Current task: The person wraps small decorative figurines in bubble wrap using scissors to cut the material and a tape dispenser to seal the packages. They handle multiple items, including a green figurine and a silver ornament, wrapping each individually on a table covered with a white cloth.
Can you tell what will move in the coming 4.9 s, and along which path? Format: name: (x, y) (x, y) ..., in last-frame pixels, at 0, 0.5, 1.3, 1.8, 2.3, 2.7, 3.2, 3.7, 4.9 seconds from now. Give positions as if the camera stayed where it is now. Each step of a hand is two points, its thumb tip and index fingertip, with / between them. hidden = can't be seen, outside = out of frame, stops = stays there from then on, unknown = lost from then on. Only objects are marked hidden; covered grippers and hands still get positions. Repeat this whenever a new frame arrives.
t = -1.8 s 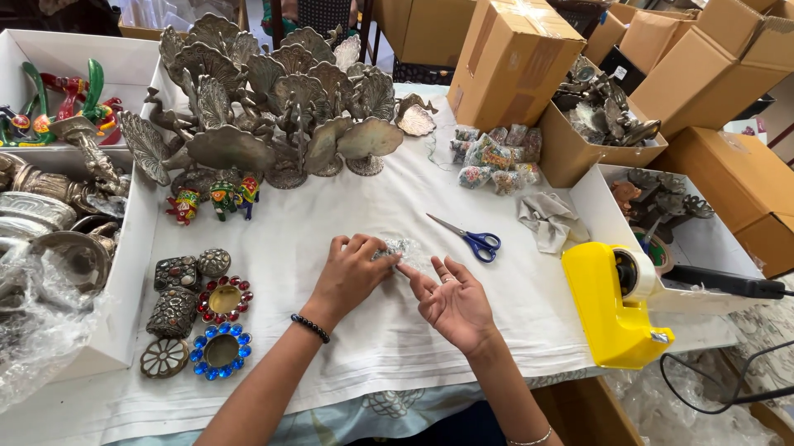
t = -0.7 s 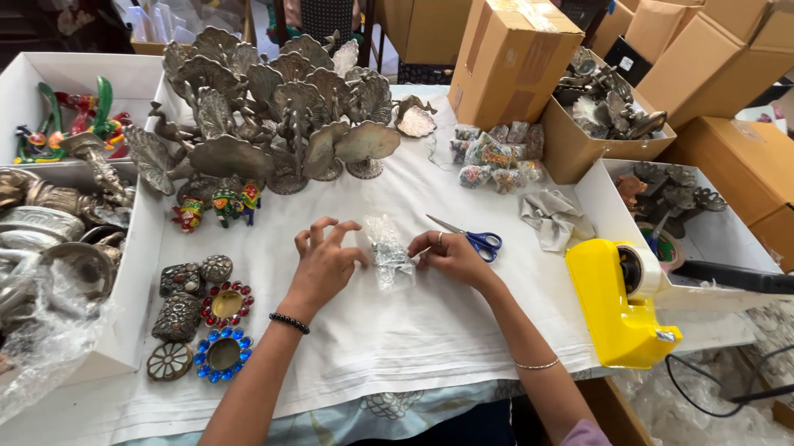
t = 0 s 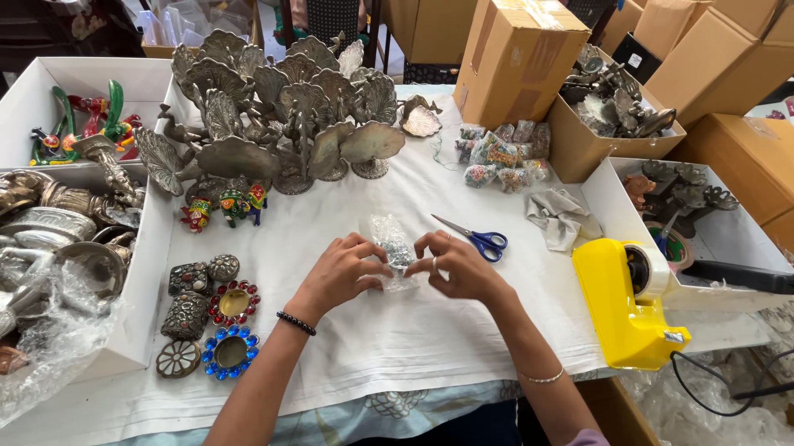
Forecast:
left hand: (380, 287)/(387, 276) (385, 295)/(393, 266) (385, 296)/(402, 257) (385, 296)/(403, 260) (385, 296)/(402, 262) (386, 293)/(401, 259) (389, 293)/(404, 263) (387, 291)/(399, 273) (395, 281)/(401, 263)
right hand: (430, 275)/(409, 275) (431, 275)/(431, 279) (441, 304)/(436, 288) (430, 320)/(404, 283) (434, 324)/(455, 275) (415, 279)/(422, 257) (435, 288)/(441, 274) (446, 273)/(424, 277) (416, 279)/(412, 273)

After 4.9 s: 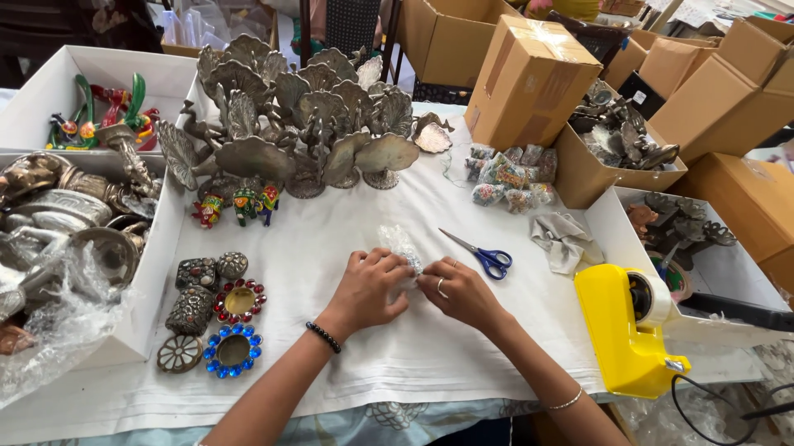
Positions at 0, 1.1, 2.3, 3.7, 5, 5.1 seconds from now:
left hand: (403, 292)/(410, 274) (402, 263)/(392, 260) (399, 265)/(389, 264) (403, 258)/(395, 257) (408, 263)/(389, 238) (408, 262)/(389, 238)
right hand: (423, 292)/(420, 285) (676, 342)/(674, 355) (686, 371)/(702, 373) (661, 408)/(686, 405) (410, 240)/(424, 222) (413, 235)/(421, 223)

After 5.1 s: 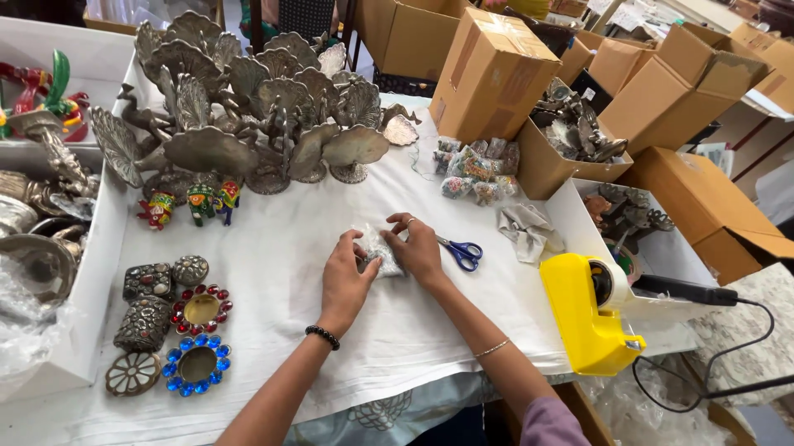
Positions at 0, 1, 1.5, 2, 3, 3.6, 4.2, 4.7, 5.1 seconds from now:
left hand: (381, 260)/(361, 236) (379, 247)/(378, 243) (378, 244)/(374, 237) (384, 251)/(382, 243) (374, 256)/(381, 240) (382, 262)/(391, 241) (383, 261)/(382, 247) (369, 255)/(380, 238) (376, 257)/(377, 241)
right hand: (383, 232)/(391, 219) (394, 256)/(388, 229) (392, 246)/(389, 231) (394, 243)/(388, 227) (394, 267)/(391, 263) (395, 258)/(399, 241) (399, 254)/(399, 247) (397, 265)/(394, 268) (612, 293)/(613, 286)

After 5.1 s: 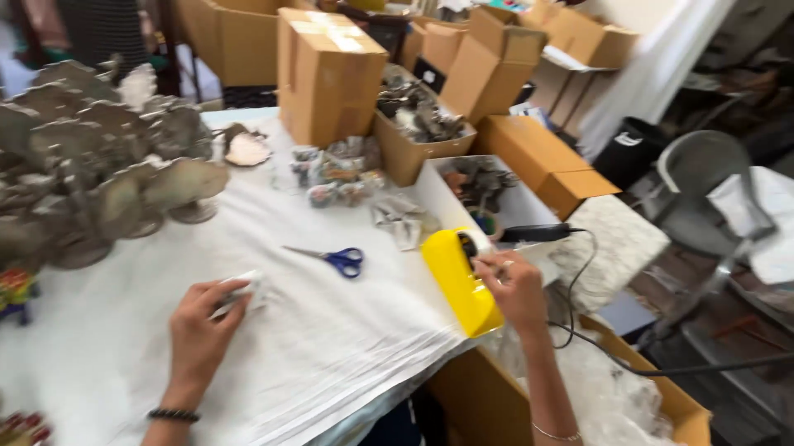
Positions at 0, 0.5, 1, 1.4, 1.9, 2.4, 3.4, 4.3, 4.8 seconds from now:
right hand: (480, 266)/(480, 259) (502, 292)/(506, 293) (508, 291)/(509, 288) (525, 306)/(539, 301) (523, 311)/(537, 310) (516, 317)/(528, 308) (296, 296)/(283, 282) (303, 303)/(290, 294) (285, 300)/(288, 262)

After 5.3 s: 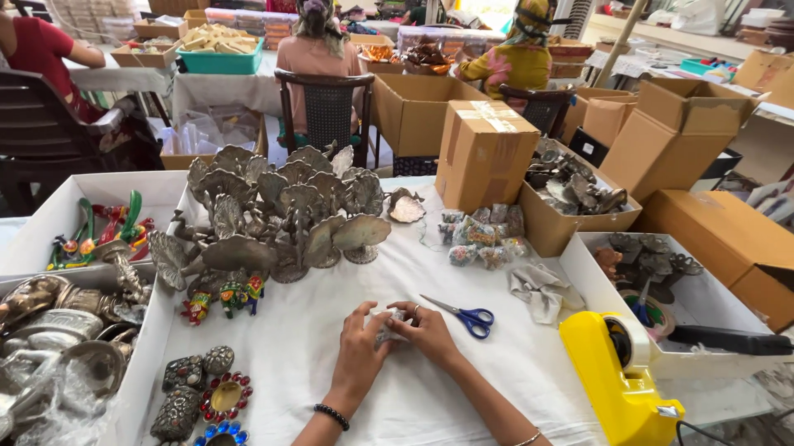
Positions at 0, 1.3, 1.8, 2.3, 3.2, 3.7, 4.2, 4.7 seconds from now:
small figurine in bubble wrap: (390, 327) (490, 186) (511, 191) (507, 205) stops
crumpled piece of clear bubble wrap: (62, 409) (62, 409) (62, 409) (62, 409) (62, 409) (62, 409) (98, 445) (269, 289)
left hand: (391, 346)/(386, 314) (473, 201)/(471, 199) (485, 210)/(481, 212) (500, 219)/(475, 194) (397, 197)/(393, 198) (145, 272)/(106, 277) (143, 417)/(142, 389) (249, 298)/(249, 287)

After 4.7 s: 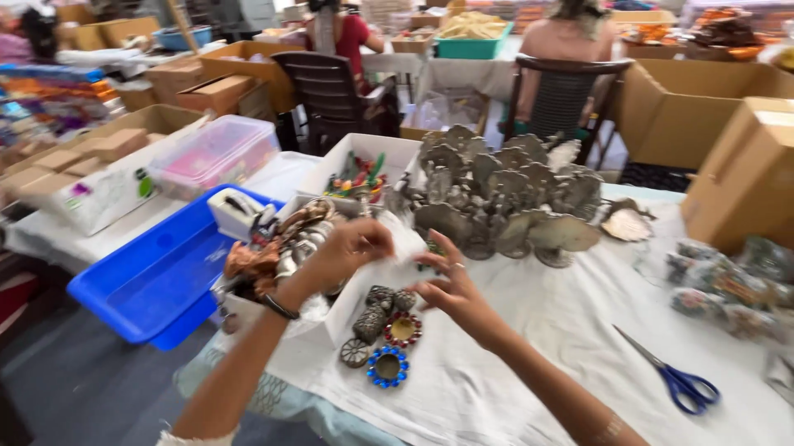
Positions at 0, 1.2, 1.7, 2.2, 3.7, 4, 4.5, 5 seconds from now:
crumpled piece of clear bubble wrap: (399, 248) (587, 305) (594, 312) stops
left hand: (386, 255)/(388, 245) (569, 321)/(572, 305) (576, 306)/(576, 310) (567, 310)/(573, 310) (565, 314)/(569, 310) (561, 317)/(567, 313) (561, 317)/(567, 315) (567, 318)/(565, 315)
right hand: (418, 294)/(429, 237) (643, 314)/(631, 291) (589, 327)/(599, 303) (586, 325)/(581, 310) (579, 326)/(572, 318) (576, 331)/(570, 322) (577, 329)/(573, 319) (576, 331)/(573, 326)

